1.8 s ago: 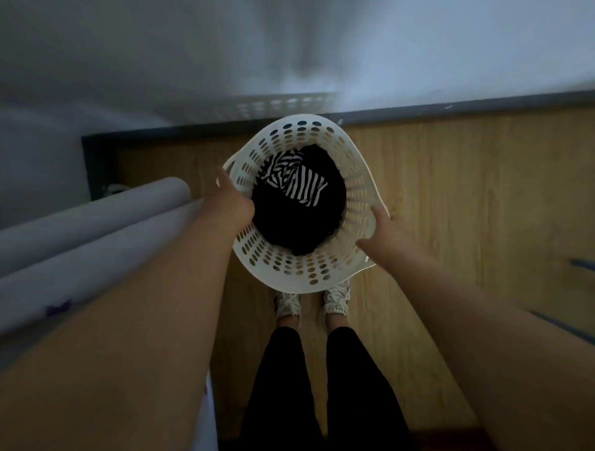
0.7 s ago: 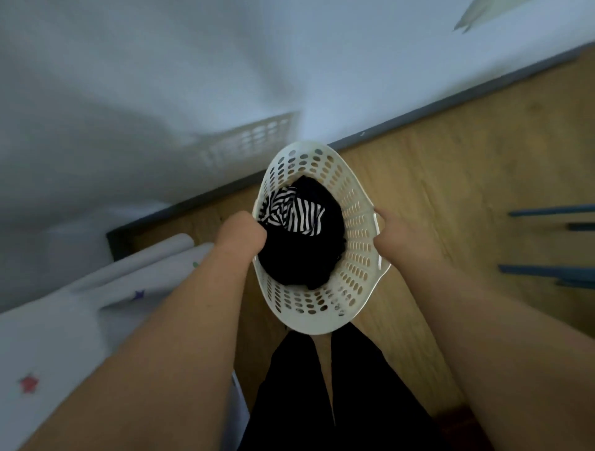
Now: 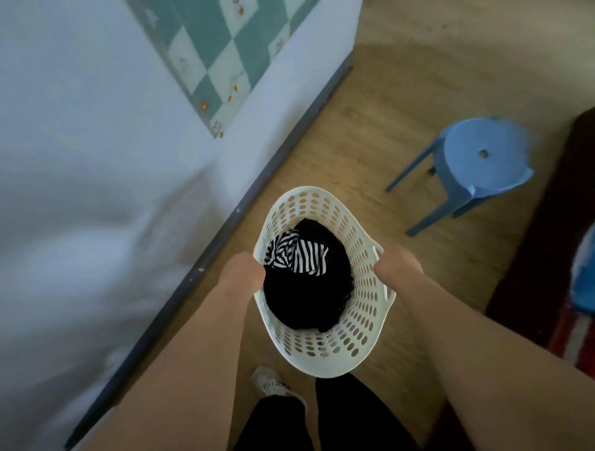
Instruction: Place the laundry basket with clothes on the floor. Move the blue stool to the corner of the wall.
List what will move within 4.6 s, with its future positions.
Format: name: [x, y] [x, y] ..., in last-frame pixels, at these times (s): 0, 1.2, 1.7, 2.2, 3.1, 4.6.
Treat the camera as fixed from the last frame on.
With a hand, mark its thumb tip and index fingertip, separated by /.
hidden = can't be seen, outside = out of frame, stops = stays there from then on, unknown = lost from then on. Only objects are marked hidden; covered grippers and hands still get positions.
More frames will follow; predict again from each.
white laundry basket with clothes: [319, 282] [384, 228] [380, 229] [362, 223] stops
left hand: [249, 269]/[252, 272] [357, 191]/[356, 197] [361, 209]/[356, 213] [384, 197]/[377, 192] [489, 163]/[463, 156] [482, 138]/[456, 143]
right hand: [386, 267]/[382, 267] [447, 223]/[450, 223] [432, 228]/[437, 223] [436, 218]/[439, 211] [520, 190]/[536, 176] [535, 140]/[532, 125]

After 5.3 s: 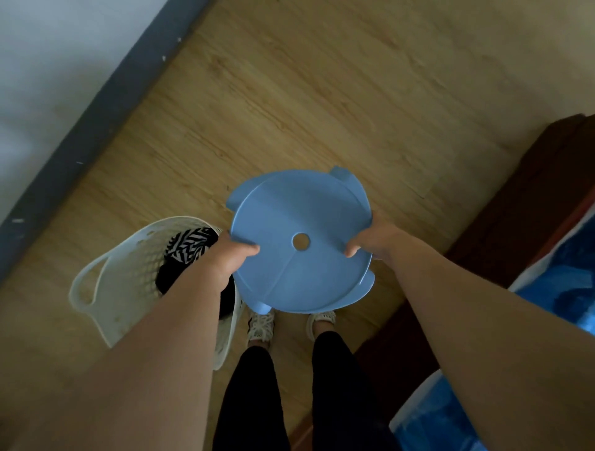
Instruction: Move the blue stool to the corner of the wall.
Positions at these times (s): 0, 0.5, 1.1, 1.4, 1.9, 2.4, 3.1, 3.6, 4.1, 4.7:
blue plastic stool: [301, 242] [303, 200] [262, 50] outside outside outside outside stops
left hand: [261, 247]/[252, 235] [257, 212]/[251, 204] [210, 66]/[198, 77] outside/[164, 4] outside outside outside outside outside outside
right hand: [343, 256]/[359, 217] [354, 208]/[354, 171] [315, 11]/outside outside outside outside outside outside outside outside

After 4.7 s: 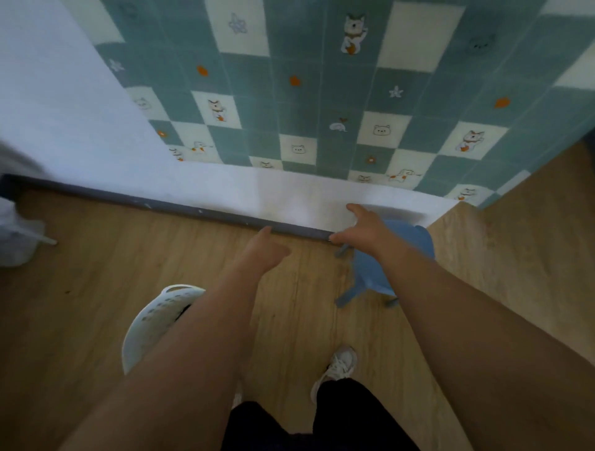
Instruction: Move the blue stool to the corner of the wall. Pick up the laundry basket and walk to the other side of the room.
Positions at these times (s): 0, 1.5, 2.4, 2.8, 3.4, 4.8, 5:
white laundry basket with clothes: [163, 330] [163, 330] [163, 330] [163, 330] [163, 330] [163, 361] [138, 378]
left hand: [289, 249]/[266, 226] [33, 297]/[44, 268] [43, 337]/[70, 310] [84, 306]/[118, 284] [141, 306]/[158, 287] [146, 309]/[151, 310] [124, 313]/[136, 312]
right hand: [328, 238]/[348, 204] [72, 293]/[113, 259] [78, 351]/[139, 327] [85, 338]/[139, 333] [126, 378]/[163, 386] [138, 434]/[150, 430] outside

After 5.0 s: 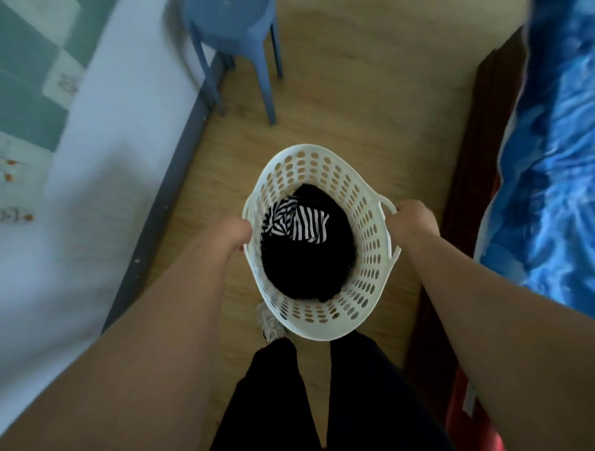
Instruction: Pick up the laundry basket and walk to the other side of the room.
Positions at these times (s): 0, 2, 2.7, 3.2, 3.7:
white laundry basket with clothes: [316, 244] outside outside outside outside
left hand: [243, 233]/[245, 231] outside outside outside outside
right hand: [397, 225]/[388, 227] outside outside outside outside

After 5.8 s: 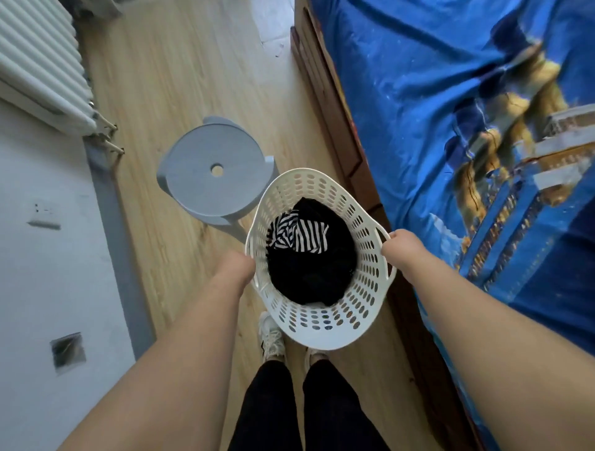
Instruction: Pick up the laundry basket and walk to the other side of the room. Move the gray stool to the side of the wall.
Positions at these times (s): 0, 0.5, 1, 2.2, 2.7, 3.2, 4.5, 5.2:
white laundry basket with clothes: [318, 258] [315, 255] [314, 255] [331, 264] stops
gray plastic stool: [217, 172] [217, 172] [217, 172] [217, 172] [217, 172] [223, 178] [82, 125] [79, 129]
left hand: [248, 265]/[253, 267] [266, 249]/[269, 250] [272, 252]/[265, 237] [142, 180]/[157, 175] [163, 149]/[169, 142] [189, 152]/[186, 156] [44, 146]/[43, 143] [34, 150]/[35, 150]
right hand: [389, 250]/[387, 248] [364, 242]/[363, 242] [357, 236]/[362, 227] [199, 181]/[230, 174] [225, 167]/[252, 162] [241, 187]/[257, 182] [93, 102]/[101, 90] [88, 109]/[109, 99]

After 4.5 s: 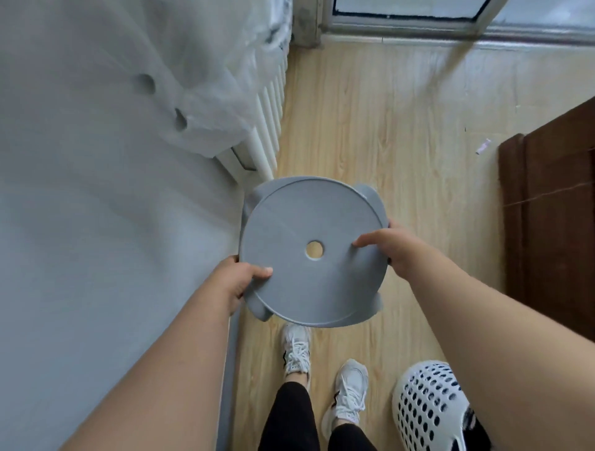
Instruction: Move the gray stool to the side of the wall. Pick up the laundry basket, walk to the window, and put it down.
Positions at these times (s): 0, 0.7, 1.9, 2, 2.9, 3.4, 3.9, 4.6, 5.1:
gray plastic stool: [314, 250] [291, 233] stops
left hand: [271, 276]/[264, 261] [243, 254]/[236, 240] [363, 287]/[339, 259] [393, 299]/[360, 263] outside outside outside outside outside
right hand: [354, 245]/[360, 223] [322, 225]/[339, 207] [427, 299]/[453, 270] [451, 314]/[476, 286] outside outside outside outside outside

